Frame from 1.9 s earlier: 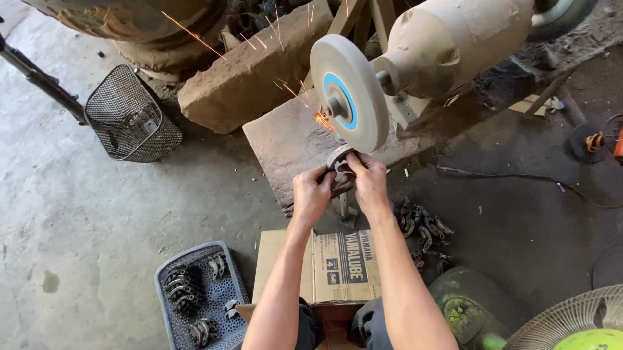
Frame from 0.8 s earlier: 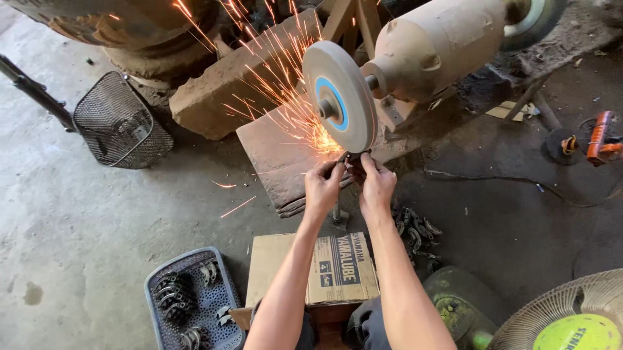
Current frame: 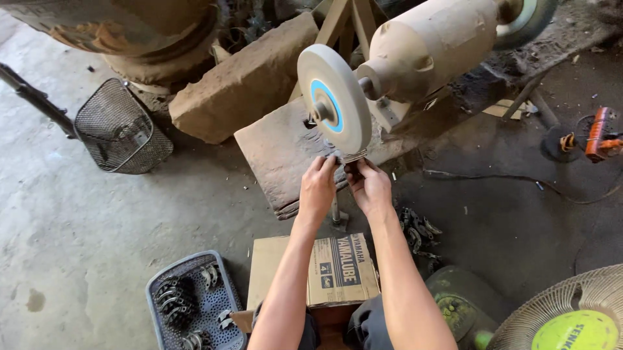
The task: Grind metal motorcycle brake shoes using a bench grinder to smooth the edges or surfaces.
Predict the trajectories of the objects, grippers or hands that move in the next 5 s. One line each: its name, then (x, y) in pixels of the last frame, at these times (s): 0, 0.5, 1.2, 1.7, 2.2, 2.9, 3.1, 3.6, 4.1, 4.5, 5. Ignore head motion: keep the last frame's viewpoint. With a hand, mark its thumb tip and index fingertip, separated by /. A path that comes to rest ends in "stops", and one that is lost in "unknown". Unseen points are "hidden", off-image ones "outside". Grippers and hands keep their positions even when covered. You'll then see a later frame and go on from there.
curved metal brake shoe: (350, 158) (344, 161) (250, 228) (212, 262) (201, 279) hidden hidden hidden hidden hidden hidden
short black rod tool: hidden hidden (267, 239) (236, 240) (238, 238) (263, 227) (342, 215) (405, 228) (396, 228) (387, 227) (399, 219)
left hand: (333, 168)/(334, 155) (334, 170)/(334, 162) (260, 249)/(261, 239) (222, 267)/(223, 267) (209, 274)/(208, 276) (260, 225)/(261, 224) (345, 224)/(339, 214) (415, 238)/(408, 217) (403, 248)/(396, 222) (396, 242)/(389, 223) (401, 235)/(400, 218)
right hand: (361, 159)/(355, 157) (359, 155)/(353, 152) (253, 219)/(251, 228) (235, 245)/(239, 244) (237, 241)/(239, 241) (270, 228)/(271, 229) (354, 220)/(354, 219) (441, 239)/(442, 241) (381, 231)/(395, 230) (403, 229)/(411, 230) (382, 237)/(391, 234)

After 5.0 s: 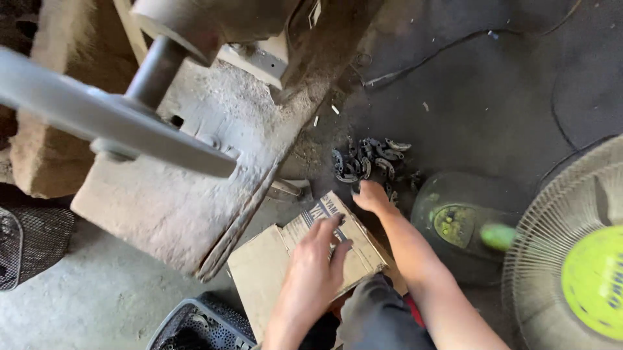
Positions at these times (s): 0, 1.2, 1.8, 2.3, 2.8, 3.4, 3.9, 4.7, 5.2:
curved metal brake shoe: (358, 188) (266, 167) (262, 174) (259, 180) (262, 177) (251, 177) (261, 185) (234, 193) (244, 188)
left hand: (348, 243)/(339, 217) (255, 188)/(254, 183) (253, 181)/(247, 179) (251, 190)/(246, 190) (257, 188)/(252, 185) (248, 199)/(242, 193) (264, 198)/(259, 197) (233, 217)/(230, 210) (244, 211)/(243, 208)
right hand: (356, 195)/(363, 186) (282, 156)/(275, 153) (280, 153)/(272, 150) (270, 160)/(264, 153) (276, 157)/(269, 151) (265, 167)/(257, 161) (273, 164)/(266, 158) (243, 185)/(237, 188) (253, 179)/(247, 181)

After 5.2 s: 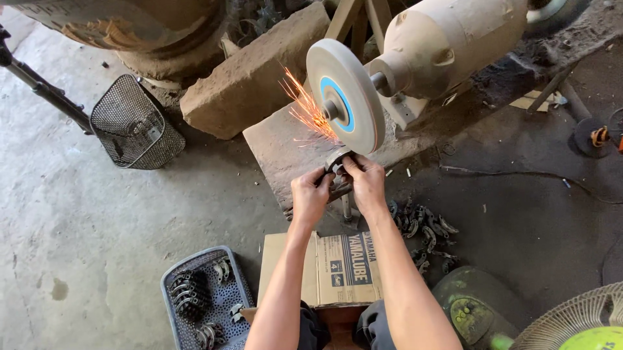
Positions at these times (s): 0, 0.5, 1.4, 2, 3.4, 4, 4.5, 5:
curved metal brake shoe: (338, 160) (350, 161) (365, 160) (364, 160) (348, 161) (365, 159) (345, 162) (356, 156)
left hand: (331, 175)/(329, 173) (338, 169)/(333, 161) (360, 162)/(359, 159) (359, 162)/(358, 156) (343, 169)/(340, 160) (349, 157)/(352, 158) (341, 173)/(344, 175) (339, 166)/(340, 154)
right hand: (347, 158)/(341, 158) (361, 158)/(356, 154) (384, 150)/(377, 144) (383, 150)/(377, 147) (363, 157)/(359, 152) (377, 158)/(369, 156) (357, 153)/(352, 151) (367, 158)/(362, 155)

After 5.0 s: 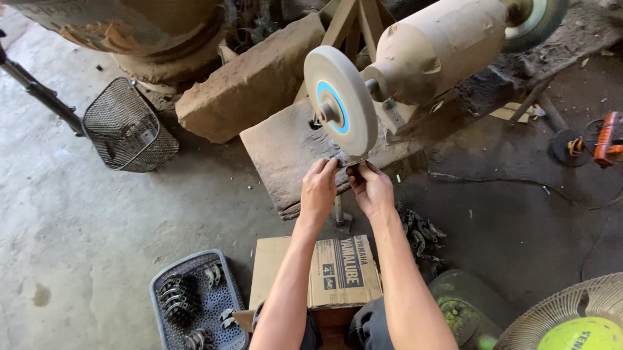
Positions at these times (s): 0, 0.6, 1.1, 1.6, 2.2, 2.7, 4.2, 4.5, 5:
curved metal brake shoe: (351, 160) (340, 164) (275, 213) (217, 253) (187, 267) (185, 267) hidden hidden hidden
short black rod tool: hidden hidden (271, 236) (227, 251) (243, 243) (249, 241) (386, 231) (377, 234) (368, 249)
left hand: (335, 170)/(336, 158) (328, 178)/(328, 167) (281, 235)/(281, 222) (232, 265)/(228, 256) (195, 262)/(197, 267) (194, 260)/(195, 271) (392, 244)/(387, 227) (381, 247)/(379, 231) (373, 261)/(370, 242)
right hand: (362, 162)/(356, 159) (352, 162)/(347, 158) (279, 203)/(272, 209) (226, 253)/(222, 255) (243, 250)/(242, 245) (246, 247)/(246, 242) (410, 244)/(416, 246) (380, 227)/(385, 220) (375, 220)/(384, 224)

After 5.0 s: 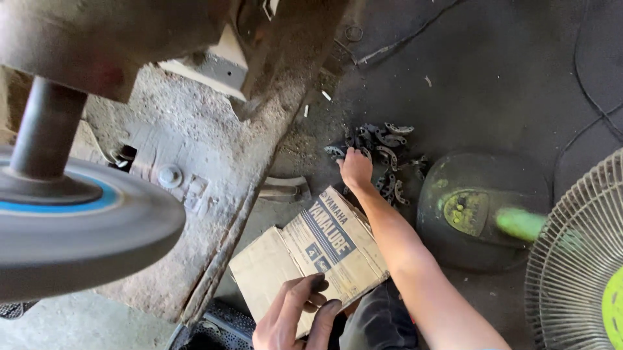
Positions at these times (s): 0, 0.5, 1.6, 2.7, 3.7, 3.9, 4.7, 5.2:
curved metal brake shoe: hidden hidden (379, 150) (246, 171) (223, 176) (228, 178) (224, 189) (229, 184)
short black rod tool: (318, 286) (307, 279) (313, 271) hidden hidden hidden hidden hidden
left hand: (333, 299)/(315, 275) (320, 292)/(307, 271) (324, 286)/(311, 265) (240, 200)/(233, 192) (211, 191)/(204, 184) (216, 188)/(208, 183) (216, 197)/(211, 193) (226, 191)/(220, 186)
right hand: (337, 160)/(349, 157) (371, 161)/(384, 150) (374, 153)/(381, 155) (263, 155)/(253, 150) (243, 150)/(234, 141) (245, 151)/(236, 142) (236, 158)/(227, 147) (240, 154)/(232, 140)

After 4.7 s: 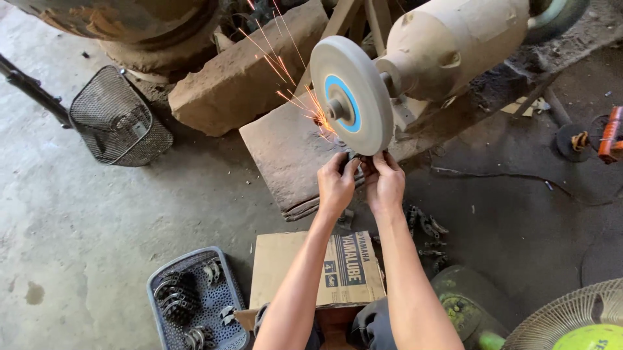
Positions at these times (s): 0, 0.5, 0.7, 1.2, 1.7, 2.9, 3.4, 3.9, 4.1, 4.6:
left hand: (355, 160)/(350, 157) (359, 162)/(355, 158) (353, 165)/(351, 159) (358, 162)/(354, 157) (353, 166)/(349, 160) (360, 164)/(356, 154) (339, 171)/(337, 166) (343, 173)/(342, 168) (347, 170)/(343, 169) (344, 168)/(341, 160)
right hand: (379, 151)/(375, 143) (382, 150)/(379, 141) (376, 151)/(373, 144) (380, 149)/(377, 142) (374, 154)/(370, 147) (381, 150)/(379, 141) (362, 159)/(357, 153) (359, 155)/(355, 152) (363, 154)/(359, 149) (363, 153)/(360, 147)

